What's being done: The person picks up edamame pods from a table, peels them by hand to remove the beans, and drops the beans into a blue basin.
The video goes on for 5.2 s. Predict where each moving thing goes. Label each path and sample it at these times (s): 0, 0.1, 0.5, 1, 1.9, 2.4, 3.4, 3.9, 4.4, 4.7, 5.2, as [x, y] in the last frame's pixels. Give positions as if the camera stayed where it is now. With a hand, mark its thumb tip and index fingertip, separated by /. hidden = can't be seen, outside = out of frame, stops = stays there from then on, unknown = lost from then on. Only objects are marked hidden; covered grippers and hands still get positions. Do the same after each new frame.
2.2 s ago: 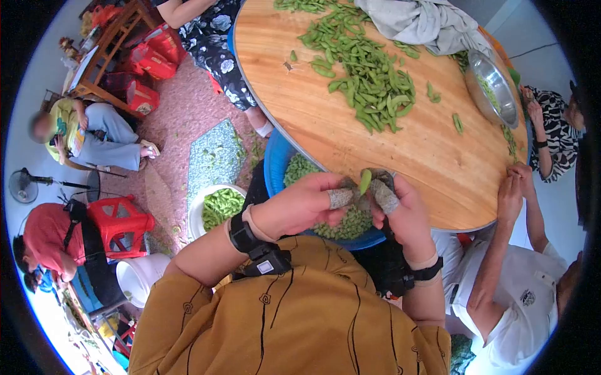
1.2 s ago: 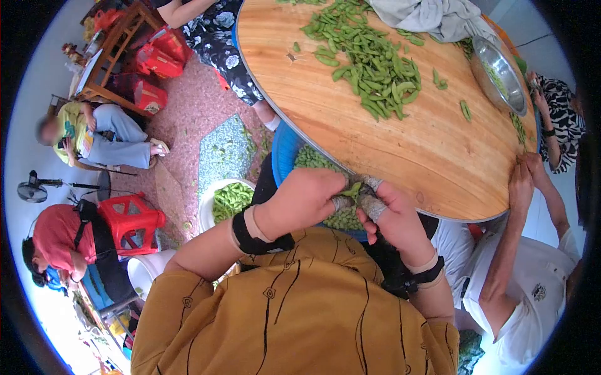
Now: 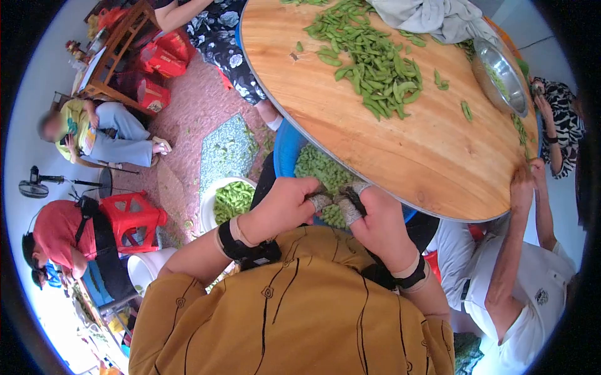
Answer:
small dark knife: [355, 200] [356, 199] [353, 207] [364, 202] [424, 161] [395, 174] [427, 184] [452, 198] [436, 189] [397, 206] [391, 190]
green edamame pod: [336, 199] [336, 197] [334, 207] [346, 220] hidden hidden hidden hidden hidden hidden hidden
green edamame pod: hidden hidden hidden hidden [399, 141] [382, 158] [344, 174] [352, 187] [361, 200] [373, 191] [373, 185]
left hand: [319, 198]/[318, 202] [313, 196]/[320, 197] [312, 214]/[319, 186] [324, 232]/[331, 199] [337, 177]/[345, 161] [351, 174]/[363, 165] [326, 187]/[329, 183] [327, 218]/[330, 211] [347, 216]/[352, 212] [356, 206]/[370, 196] [349, 192]/[358, 184]
right hand: [349, 208]/[357, 198] [347, 209]/[354, 197] [345, 214]/[352, 204] [349, 224]/[348, 215] [411, 155]/[411, 152] [392, 188]/[384, 164] [415, 196]/[419, 170] [460, 197]/[458, 178] [432, 192]/[441, 167] [391, 214]/[389, 184] [389, 200]/[376, 177]

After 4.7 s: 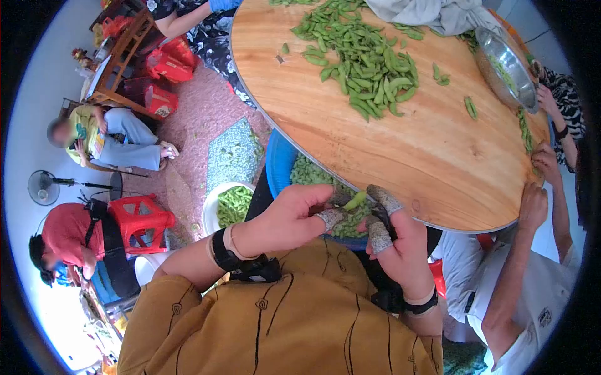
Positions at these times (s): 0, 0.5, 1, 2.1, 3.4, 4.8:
small dark knife: [382, 217] [374, 201] [362, 193] [356, 199] [345, 209] [401, 86]
green edamame pod: [354, 202] [353, 195] [345, 189] [326, 207] [321, 210] hidden
left hand: [334, 218]/[352, 207] [326, 202]/[336, 194] [331, 194]/[328, 188] [309, 211]/[313, 208] [312, 213]/[317, 220] [265, 205]/[267, 188]
right hand: [376, 227]/[374, 193] [371, 212]/[358, 186] [355, 205]/[346, 190] [340, 211]/[338, 203] [332, 216]/[339, 204] [389, 91]/[403, 89]

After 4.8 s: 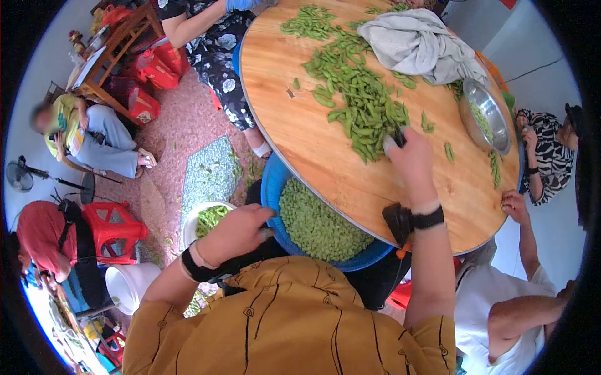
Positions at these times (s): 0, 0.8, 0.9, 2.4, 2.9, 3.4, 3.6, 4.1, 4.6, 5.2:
small dark knife: [398, 137] [409, 167] [414, 168] [382, 229] [377, 241] [377, 240] [373, 228] [367, 232] [388, 176] [372, 240]
green edamame pod: hidden [396, 181] [398, 182] [356, 232] [349, 250] [353, 248] [343, 239] [343, 242] [344, 227] [346, 209]
left hand: [270, 233]/[272, 216] [351, 226]/[350, 224] [354, 225]/[353, 224] [341, 240]/[354, 225] [343, 254]/[356, 240] [341, 255]/[345, 252] [333, 247]/[335, 237] [320, 250]/[327, 238] [334, 179]/[338, 163] [340, 218]/[343, 213]
right hand: [388, 140]/[399, 139] [397, 168]/[402, 162] [401, 168]/[405, 160] [364, 237]/[368, 227] [354, 254]/[363, 240] [355, 249]/[359, 237] [354, 235]/[355, 231] [346, 245]/[348, 230] [383, 156]/[375, 144] [371, 244]/[367, 218]

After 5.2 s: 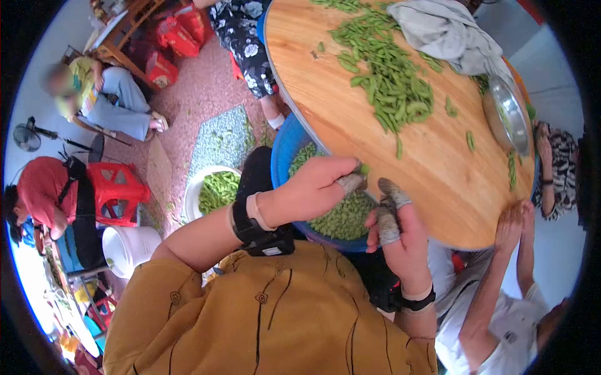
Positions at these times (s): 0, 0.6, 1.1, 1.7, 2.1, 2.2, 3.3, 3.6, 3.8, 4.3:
small dark knife: [389, 208] [361, 255] [359, 236] [415, 168] [400, 167] [393, 173] [378, 193] [380, 191] [380, 190] [390, 200]
green edamame pod: [363, 172] [346, 247] [344, 219] hidden hidden hidden hidden hidden hidden hidden
green edamame pod: [398, 147] [398, 147] [398, 147] [398, 147] [375, 170] [364, 178] [361, 186] [360, 186] [360, 179] [359, 187]
left hand: [355, 180]/[359, 176] [319, 250]/[329, 245] [328, 215]/[338, 240] [321, 192]/[310, 189] [251, 164]/[248, 153] [300, 159]/[299, 146] [350, 180]/[352, 202] [347, 199]/[351, 182] [344, 189]/[351, 178] [343, 196]/[346, 204]
right hand: [387, 213]/[386, 184] [356, 267]/[346, 244] [348, 241]/[346, 217] [401, 166]/[411, 152] [386, 174]/[385, 164] [377, 183]/[375, 173] [378, 197]/[364, 191] [375, 200]/[365, 193] [374, 197]/[364, 188] [383, 199]/[383, 179]

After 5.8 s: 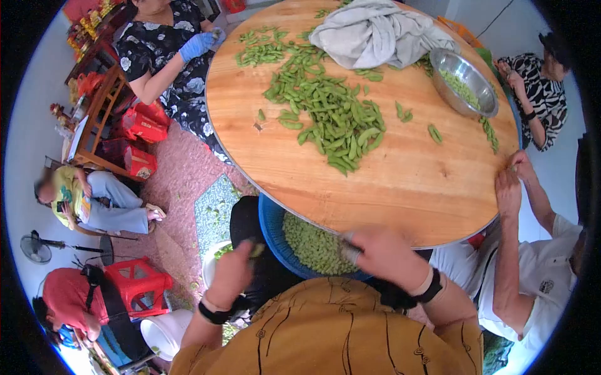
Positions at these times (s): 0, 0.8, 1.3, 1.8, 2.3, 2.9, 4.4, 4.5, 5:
small dark knife: [351, 245] [371, 215] [358, 230] [365, 259] [350, 244] [334, 256] [338, 267] [339, 268] [363, 253]
green edamame pod: hidden [349, 212] [343, 222] [347, 242] [340, 238] [324, 265] [321, 280] [322, 285] [249, 269]
left hand: [250, 261]/[252, 248] [347, 229]/[354, 224] [334, 238]/[340, 240] [336, 252]/[347, 251] [334, 253]/[330, 252] [314, 273]/[315, 270] [320, 290]/[318, 289] [322, 293]/[319, 297] [236, 280]/[244, 285]
right hand: [350, 251]/[354, 242] [359, 226]/[357, 211] [363, 246]/[346, 223] [358, 247]/[343, 240] [349, 251]/[341, 251] [332, 267]/[340, 257] [325, 282]/[330, 274] [324, 283]/[325, 279] [352, 264]/[362, 254]

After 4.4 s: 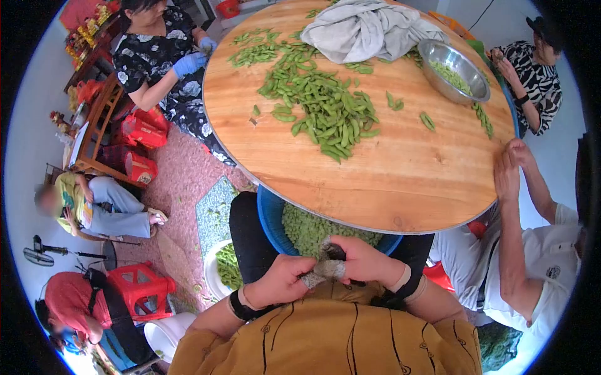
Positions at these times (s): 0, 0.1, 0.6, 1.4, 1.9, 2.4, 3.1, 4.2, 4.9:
small dark knife: [335, 253] [336, 253] [360, 238] [373, 135] [382, 182] [404, 217] [414, 201] [381, 213] [364, 217]
green edamame pod: [318, 266] [319, 271] [246, 258] hidden hidden hidden hidden hidden hidden
green edamame pod: hidden hidden hidden [362, 143] [360, 191] [381, 192] hidden hidden hidden
green edamame pod: hidden hidden hidden hidden hidden hidden hidden [325, 174] [344, 215]
left hand: [317, 277]/[316, 276] [320, 280]/[317, 284] [233, 269]/[242, 274] [295, 242]/[290, 235] [319, 228]/[320, 221] [367, 210]/[366, 206] [311, 208]/[307, 203] [311, 190]/[317, 176] [336, 233]/[344, 236]
right hand: [322, 268]/[328, 260] [321, 269]/[322, 265] [349, 249]/[359, 239] [368, 141]/[377, 138] [361, 182]/[366, 186] [396, 222]/[396, 202] [411, 202]/[405, 183] [379, 223]/[371, 211] [365, 231]/[349, 212]

